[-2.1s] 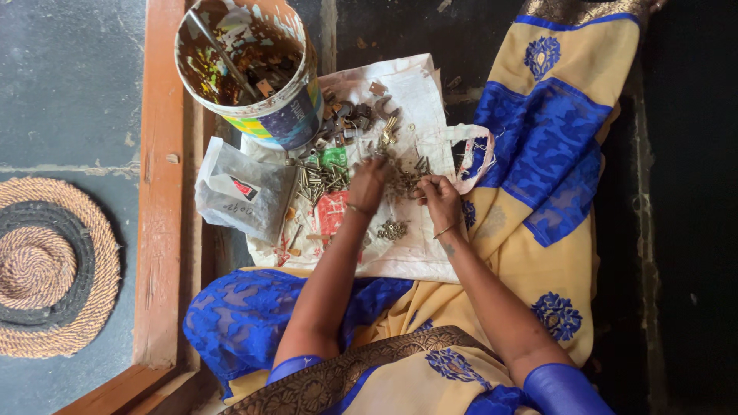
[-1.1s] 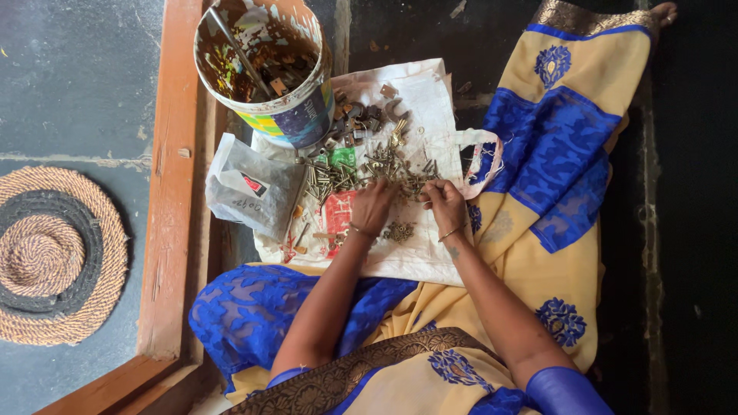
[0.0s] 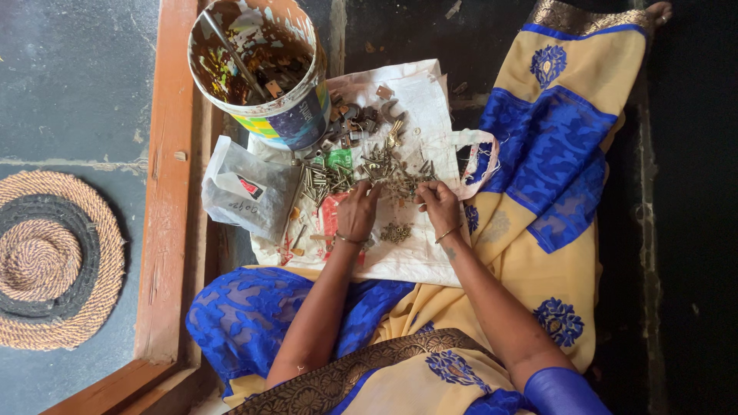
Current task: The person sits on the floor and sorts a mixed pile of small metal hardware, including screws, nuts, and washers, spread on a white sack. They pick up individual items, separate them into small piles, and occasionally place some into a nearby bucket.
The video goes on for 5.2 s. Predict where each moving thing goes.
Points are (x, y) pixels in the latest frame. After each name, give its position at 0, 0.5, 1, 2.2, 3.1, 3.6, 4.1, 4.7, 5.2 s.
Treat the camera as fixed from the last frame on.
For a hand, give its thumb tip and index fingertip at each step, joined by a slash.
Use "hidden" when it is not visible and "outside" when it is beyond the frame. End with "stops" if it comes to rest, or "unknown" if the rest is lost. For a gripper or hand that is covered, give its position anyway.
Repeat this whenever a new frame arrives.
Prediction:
left hand: (371, 191)/(377, 187) (364, 175)/(366, 174) (356, 177)/(358, 175) (307, 187)/(299, 181) (344, 176)/(345, 179) (329, 187)/(329, 186) (381, 186)/(384, 184) (342, 185)/(343, 186) (384, 247)/(380, 234)

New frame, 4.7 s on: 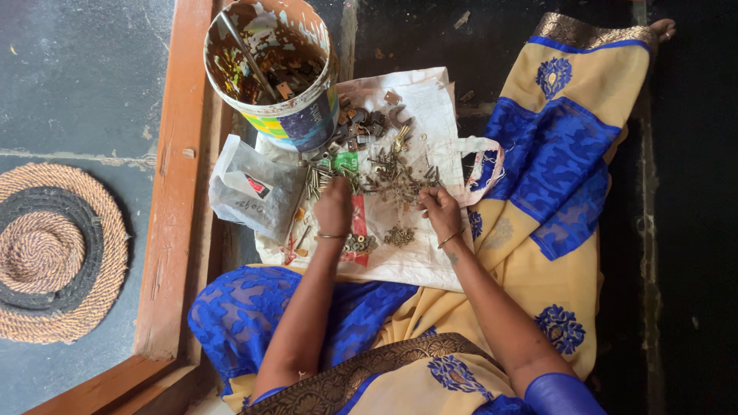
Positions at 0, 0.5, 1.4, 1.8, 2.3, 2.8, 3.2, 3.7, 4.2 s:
left hand: (345, 186)/(345, 187) (385, 248)/(382, 235) (391, 252)/(399, 239) (398, 249)/(406, 241) (397, 244)/(404, 228) (375, 227)/(376, 217) (395, 243)/(399, 238) stops
right hand: (422, 195)/(421, 194) (424, 195)/(423, 191) (400, 176)/(401, 173) (387, 170)/(387, 171) (388, 157)/(385, 156) (388, 183)/(397, 174) (400, 171)/(404, 166) (390, 173)/(389, 170) (388, 178)/(387, 178)

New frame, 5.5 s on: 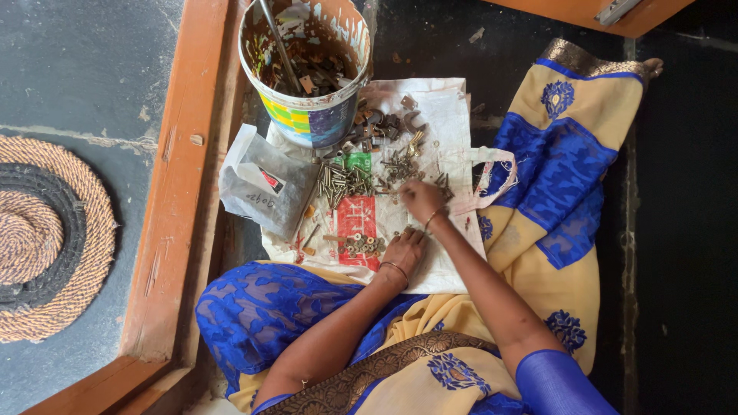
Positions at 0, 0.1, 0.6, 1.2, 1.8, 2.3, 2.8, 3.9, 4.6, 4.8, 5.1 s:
small metal washer: (400, 193) (384, 209) hidden hidden hidden hidden hidden hidden hidden hidden hidden
small metal washer: hidden hidden (436, 145) (436, 145) (436, 145) (436, 145) (436, 145) (438, 145) (396, 185) (368, 220) hidden
left hand: (416, 253)/(421, 243) (415, 252)/(420, 242) (419, 251)/(422, 245) (419, 253)/(422, 245) (419, 253)/(422, 243) (420, 253)/(422, 246) (420, 252)/(422, 246) (421, 253)/(424, 246) (422, 252)/(424, 244) (414, 259)/(414, 259) (418, 254)/(419, 247)
right hand: (402, 195)/(400, 194) (385, 211)/(384, 211) (424, 178)/(426, 173) (434, 174)/(437, 170) (405, 191)/(401, 191) (424, 181)/(422, 176) (424, 177)/(426, 177) (437, 148)/(439, 141) (401, 186)/(398, 188) (369, 226)/(368, 224) (382, 200)/(376, 198)

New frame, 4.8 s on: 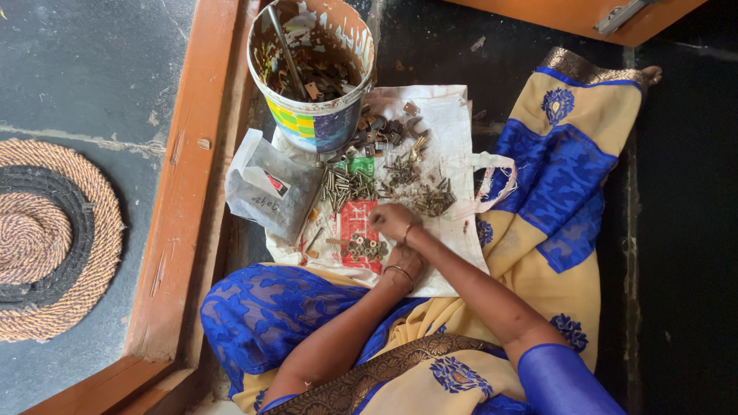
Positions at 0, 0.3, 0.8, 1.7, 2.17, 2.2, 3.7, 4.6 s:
left hand: (415, 262)/(415, 262) (418, 257)/(420, 250) (422, 256)/(427, 244) (423, 254)/(425, 249) stops
right hand: (370, 229)/(369, 226) (384, 203)/(378, 201) (390, 191)/(378, 186) (441, 187)/(445, 178) (420, 191)/(420, 189) (416, 191)/(416, 189) (401, 185)/(401, 189) (406, 181)/(404, 179)

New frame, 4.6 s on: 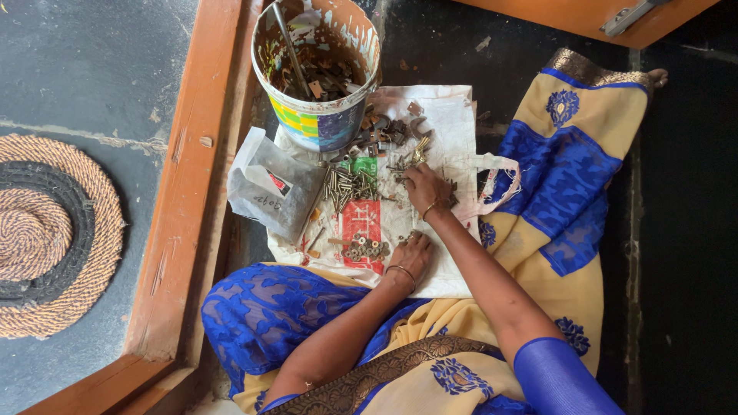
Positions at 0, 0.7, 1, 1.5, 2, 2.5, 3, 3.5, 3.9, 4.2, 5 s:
small metal nut: hidden (419, 181) (365, 233) hidden hidden hidden hidden hidden hidden hidden hidden
thin metal nail: hidden hidden hidden hidden hidden hidden (407, 172) (443, 184) hidden hidden hidden
left hand: (425, 255)/(427, 251) (424, 256)/(427, 249) (419, 262)/(417, 262) (424, 254)/(426, 248) (427, 255)/(431, 239) (423, 254)/(428, 236) (423, 256)/(427, 239) (423, 256)/(427, 240) stops
right hand: (408, 181)/(406, 178) (423, 182)/(417, 179) (371, 230)/(369, 227) (412, 186)/(411, 183) (408, 186)/(409, 187) (413, 188)/(412, 185) (405, 173)/(406, 173) (448, 188)/(451, 185) (414, 189)/(419, 187) (413, 187)/(416, 185) (386, 208)/(384, 206)

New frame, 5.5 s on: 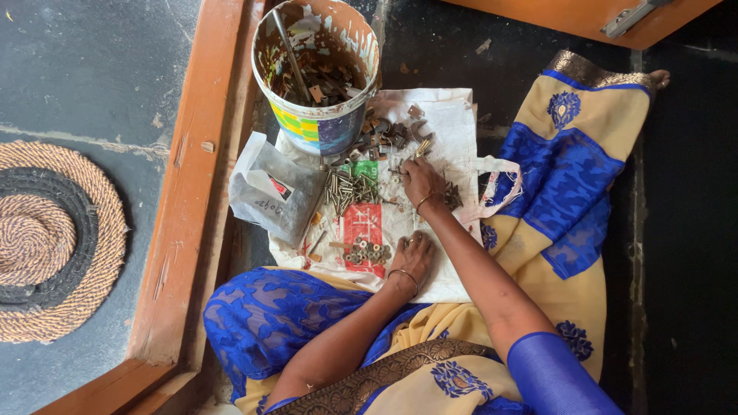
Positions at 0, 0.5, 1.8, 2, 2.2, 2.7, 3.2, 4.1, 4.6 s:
long metal screw: hidden hidden (405, 167) (407, 164) (367, 182) hidden hidden hidden hidden
right hand: (404, 175)/(405, 173) (388, 180)/(386, 184) (404, 163)/(405, 165) (408, 162)/(407, 163) (369, 178)/(368, 180) (408, 173)/(403, 171) (401, 182)/(398, 180) stops

